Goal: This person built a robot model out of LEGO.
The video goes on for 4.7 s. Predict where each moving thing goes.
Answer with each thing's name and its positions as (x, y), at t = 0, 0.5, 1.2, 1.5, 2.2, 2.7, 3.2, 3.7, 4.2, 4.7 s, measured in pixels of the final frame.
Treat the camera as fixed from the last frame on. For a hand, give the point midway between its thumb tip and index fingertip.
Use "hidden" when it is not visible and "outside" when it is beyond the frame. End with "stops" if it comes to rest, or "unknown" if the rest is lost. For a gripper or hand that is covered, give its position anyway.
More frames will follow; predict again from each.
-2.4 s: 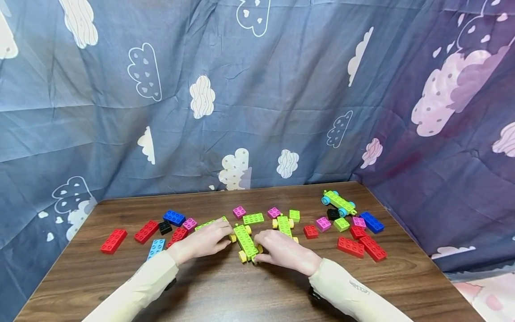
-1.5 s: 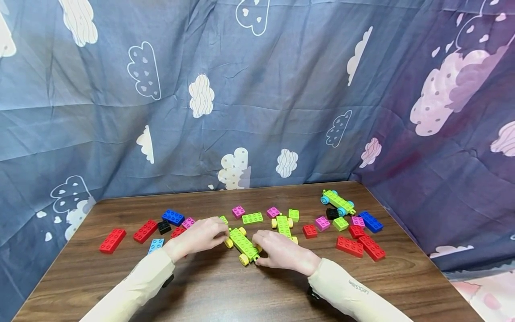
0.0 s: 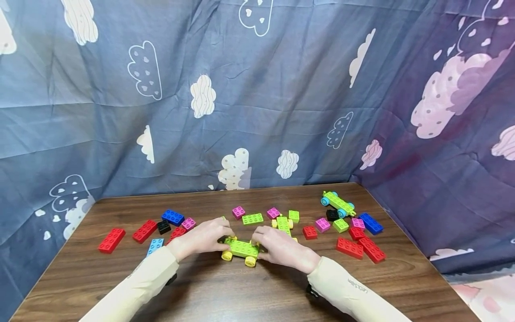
left hand: (240, 244) (241, 245) (240, 250) (239, 254) (244, 261) stops
right hand: (263, 252) (265, 254) (263, 247) (263, 246) (260, 244) (260, 242) (260, 242) (260, 241) (259, 240) (263, 224)

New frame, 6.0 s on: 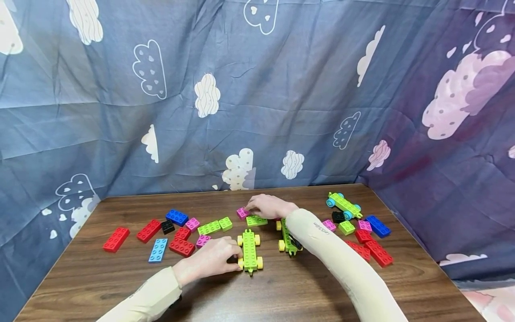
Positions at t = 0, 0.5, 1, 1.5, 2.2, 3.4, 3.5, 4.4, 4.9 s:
small pink square LEGO brick: (243, 213) (252, 207) (253, 206) (253, 207) (260, 204) (258, 221) (257, 223) (252, 236) (250, 237)
right hand: (257, 212) (266, 208) (265, 207) (265, 207) (269, 203) (267, 220) (266, 221) (261, 235) (259, 236)

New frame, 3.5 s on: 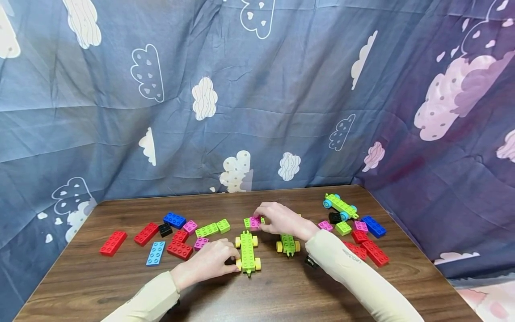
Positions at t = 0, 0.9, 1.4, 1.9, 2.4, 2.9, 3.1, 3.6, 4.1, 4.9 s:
small pink square LEGO brick: (255, 224) (250, 237) stops
right hand: (264, 222) (259, 236) stops

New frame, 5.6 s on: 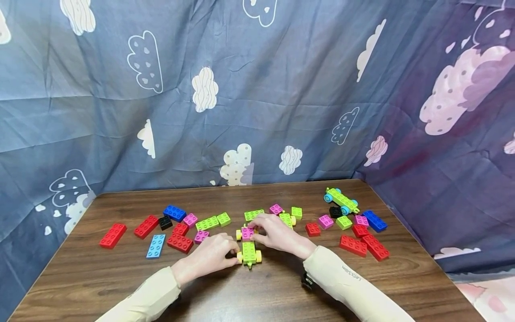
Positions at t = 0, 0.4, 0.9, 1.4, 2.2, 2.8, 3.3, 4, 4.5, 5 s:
right hand: (257, 232) (257, 233) (257, 233) (260, 228) (264, 213) stops

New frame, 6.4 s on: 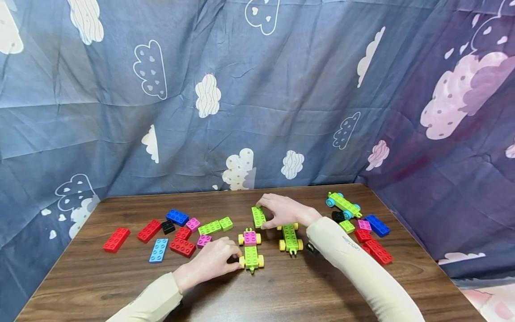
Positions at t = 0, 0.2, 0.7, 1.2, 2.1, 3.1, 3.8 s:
lime green rectangular LEGO plate: (259, 217) (258, 221) (256, 230) (253, 235) stops
right hand: (267, 217) (266, 221) (264, 230) (261, 236) (258, 236) stops

